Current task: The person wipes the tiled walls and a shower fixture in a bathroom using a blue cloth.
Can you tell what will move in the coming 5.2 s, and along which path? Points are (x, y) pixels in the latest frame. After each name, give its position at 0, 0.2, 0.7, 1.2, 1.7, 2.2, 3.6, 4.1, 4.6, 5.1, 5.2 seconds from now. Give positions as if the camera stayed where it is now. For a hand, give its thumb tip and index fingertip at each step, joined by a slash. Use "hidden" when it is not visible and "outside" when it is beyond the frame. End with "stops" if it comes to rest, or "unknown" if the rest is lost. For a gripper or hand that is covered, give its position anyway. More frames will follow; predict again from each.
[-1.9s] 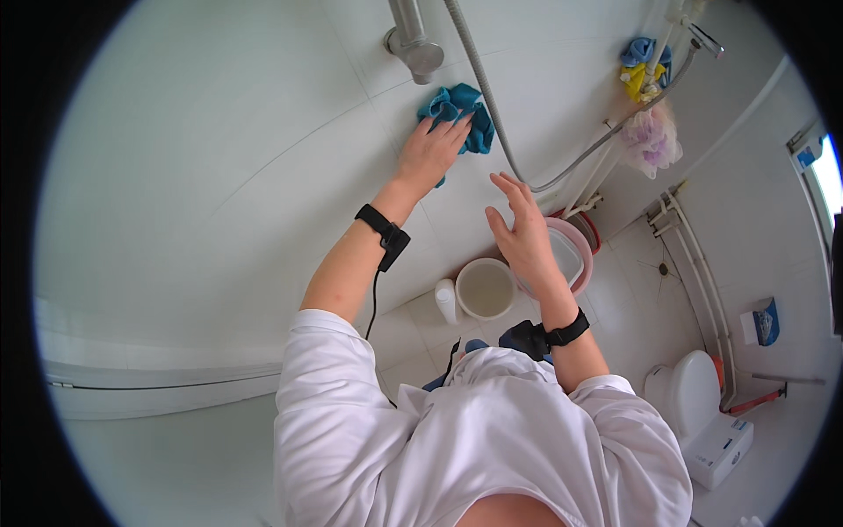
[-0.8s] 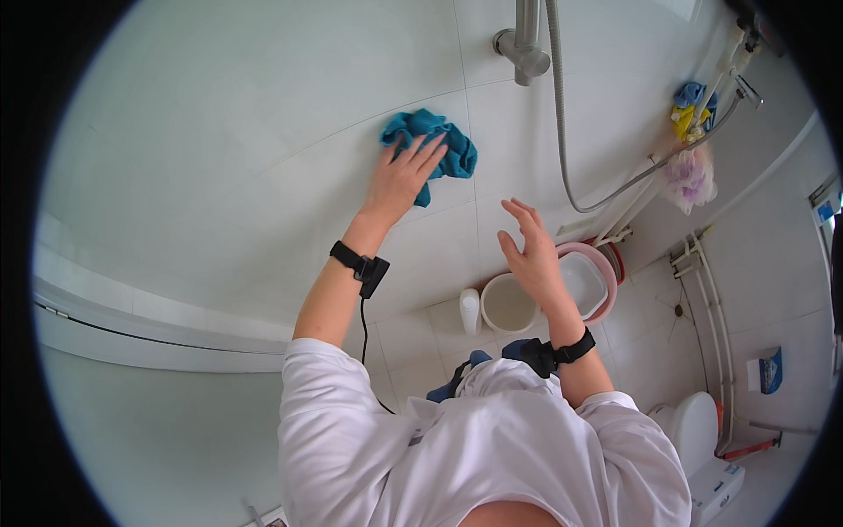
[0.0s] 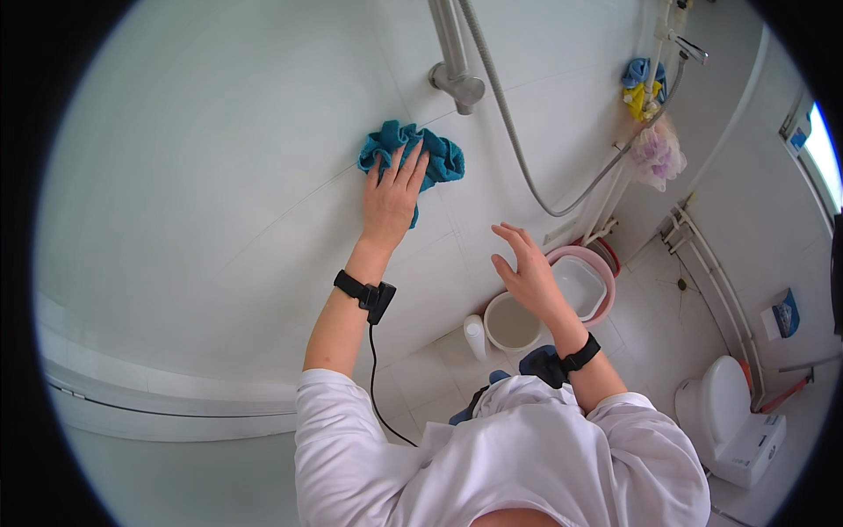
teal blue cloth: (411, 157) (423, 157) (480, 177) (580, 142) (544, 123) (538, 130) outside outside (505, 2) outside outside
left hand: (408, 181)/(422, 152) (423, 181)/(437, 155) (483, 204)/(490, 169) (595, 171)/(586, 141) (549, 160)/(549, 125) (507, 173)/(485, 138) (508, 178)/(459, 148) (534, 187)/(495, 153) (526, 197)/(496, 162) (536, 204)/(509, 172) (538, 202)/(513, 168)

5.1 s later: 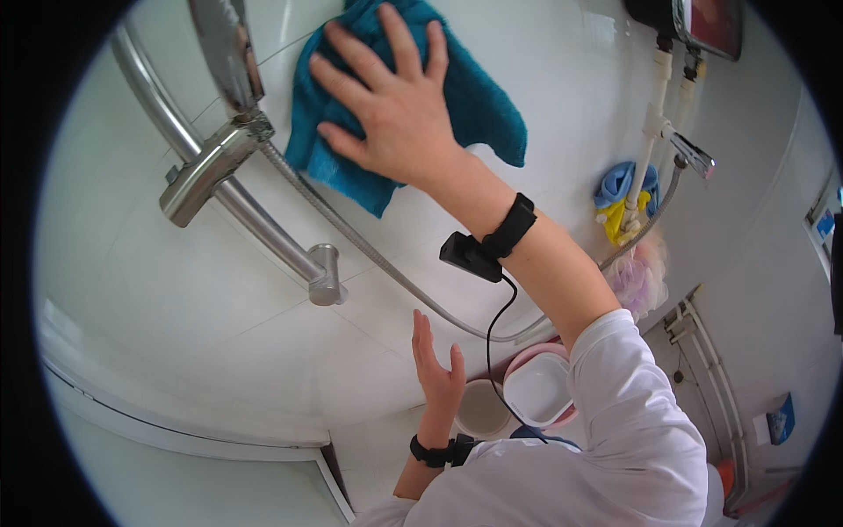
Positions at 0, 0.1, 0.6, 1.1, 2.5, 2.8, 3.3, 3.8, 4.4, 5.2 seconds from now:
teal blue cloth: (393, 99) (400, 135) (533, 234) (558, 262) (295, 355) (316, 311) (329, 309) (329, 315) (276, 311) (346, 314)
left hand: (452, 346)/(423, 317) (455, 343)/(428, 313) (463, 358)/(447, 325) (446, 381)/(429, 352) (283, 360)/(277, 346) (360, 306)/(336, 290) (352, 320)/(347, 304) (336, 329)/(340, 316) (305, 316)/(293, 300) (353, 326)/(358, 313)
right hand: (327, 131)/(316, 75) (345, 180)/(334, 128) (510, 228)/(543, 209) (578, 245)/(575, 237) (403, 380)/(393, 351) (441, 364)/(438, 343) (457, 363)/(456, 343) stops

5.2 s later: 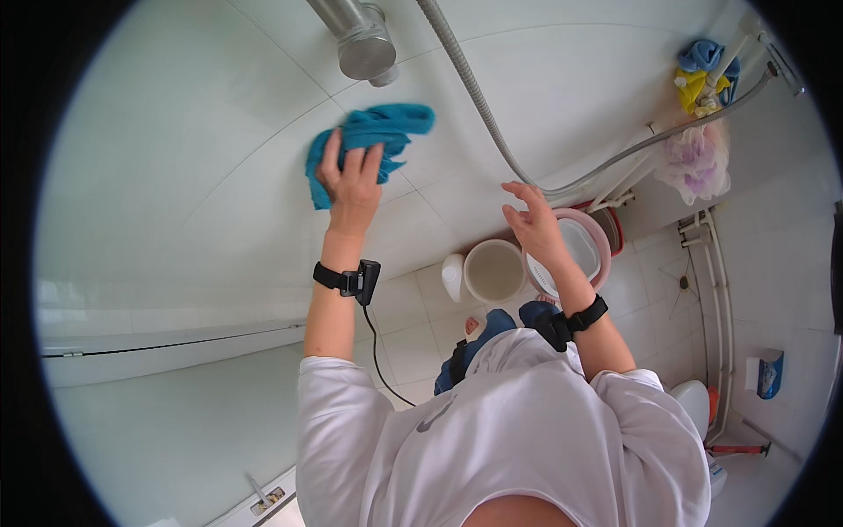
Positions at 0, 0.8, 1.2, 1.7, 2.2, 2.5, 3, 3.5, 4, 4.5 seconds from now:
teal blue cloth: (364, 145) (360, 122) (368, 114) (422, 126) (500, 163) (436, 207) (404, 198) (333, 158) (393, 208) (454, 223)
left hand: (372, 160)/(381, 141) (367, 143)/(386, 117) (379, 130)/(395, 102) (431, 135)/(451, 116) (508, 174)/(523, 163) (444, 216)/(458, 208) (415, 207)/(422, 195) (371, 155)/(381, 131) (395, 204)/(406, 195) (466, 236)/(471, 225)
right hand: (504, 208)/(504, 186) (498, 207)/(498, 187) (502, 204)/(504, 183) (506, 204)/(525, 178) (553, 205)/(580, 182) (567, 216)/(586, 191) (524, 214)/(540, 184) (510, 224)/(528, 194) (488, 254)/(501, 233) (488, 227)/(505, 210)

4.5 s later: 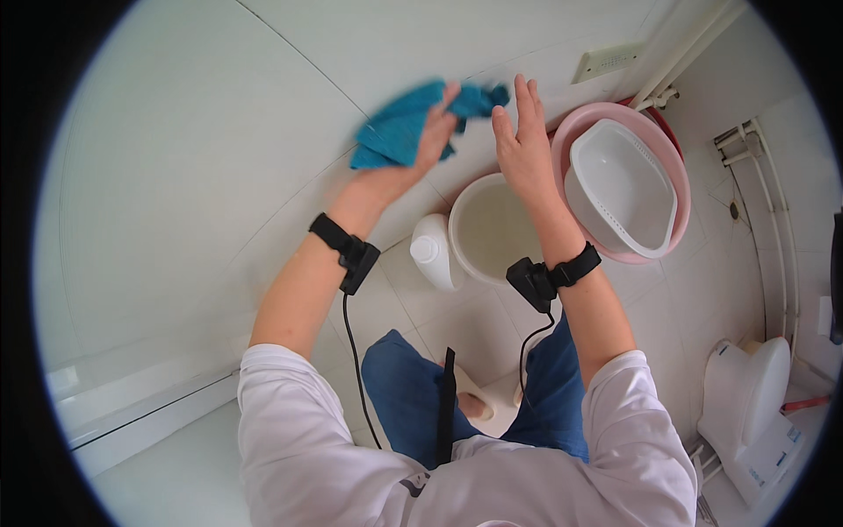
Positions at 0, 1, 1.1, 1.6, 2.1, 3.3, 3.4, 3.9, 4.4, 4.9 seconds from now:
teal blue cloth: (415, 123) (411, 163) (389, 188) (210, 138) (302, 150) (319, 178) (324, 188) (297, 204) (357, 267) (227, 271)
left hand: (446, 144)/(451, 120) (423, 178)/(430, 168) (401, 191)/(407, 180) (267, 153)/(270, 118) (332, 165)/(344, 149) (339, 187)/(350, 176) (341, 197)/(351, 186) (313, 208)/(324, 196) (365, 277)/(370, 257) (248, 245)/(223, 234)
right hand: (491, 112)/(519, 79) (527, 124)/(531, 100) (513, 129)/(521, 100) (371, 61)/outside (363, 62)/outside (376, 71)/outside (381, 70)/outside (399, 146)/(395, 85) (456, 270)/(447, 250) (427, 282)/(416, 248)

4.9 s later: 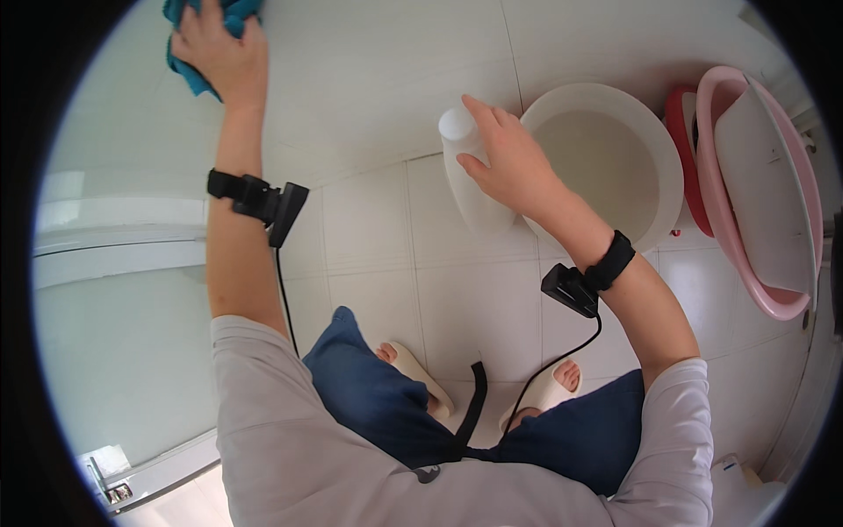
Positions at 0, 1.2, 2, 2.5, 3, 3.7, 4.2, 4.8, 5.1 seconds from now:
teal blue cloth: (204, 33) (237, 50) (384, 121) (348, 146) (341, 168) (463, 190) (317, 219) (373, 197) (315, 199)
white detergent bottle: (472, 178) (472, 178) (472, 178) (472, 178) (472, 178) (472, 178) (510, 172) (526, 162) (526, 162)
left hand: (247, 15)/outside outside (386, 131)/(399, 123) (353, 161)/(362, 145) (352, 179)/(343, 156) (464, 220)/(489, 203) (338, 225)/(325, 211) (377, 225)/(383, 199) (329, 215)/(317, 197)
right hand: (465, 157)/(469, 102) (470, 143)/(463, 105) (467, 190)/(457, 176) (478, 257)/(470, 242) (494, 261)/(493, 250) (517, 240)/(540, 222) (514, 221)/(523, 220) (450, 280)/(454, 245) (414, 252)/(419, 201)

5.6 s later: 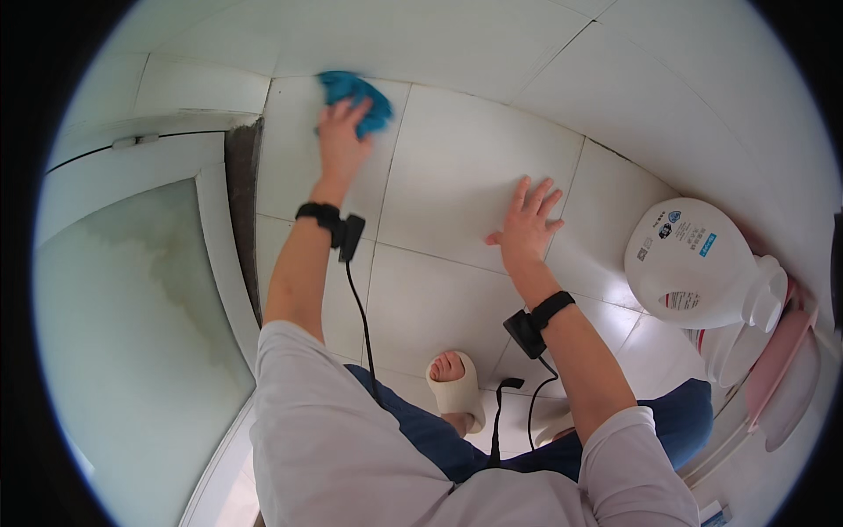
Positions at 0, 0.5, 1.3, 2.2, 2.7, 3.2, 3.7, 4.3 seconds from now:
teal blue cloth: (356, 101) (398, 155) (552, 223) (516, 310) (691, 271) (776, 274) (732, 202) (773, 244)
white detergent bottle: (698, 263) (698, 263) (698, 263) (616, 218) (615, 229) stops
white plastic bucket: (731, 345) (731, 345) (731, 345) (731, 345) (731, 345) (728, 298) (724, 315) (699, 348)
left hand: (365, 134)/(371, 102) (394, 206)/(409, 181) (543, 229)/(545, 220) (506, 311)/(518, 300) (720, 271)/(695, 249) (775, 281)/(793, 262) (716, 215)/(733, 223) (758, 246)/(775, 266)

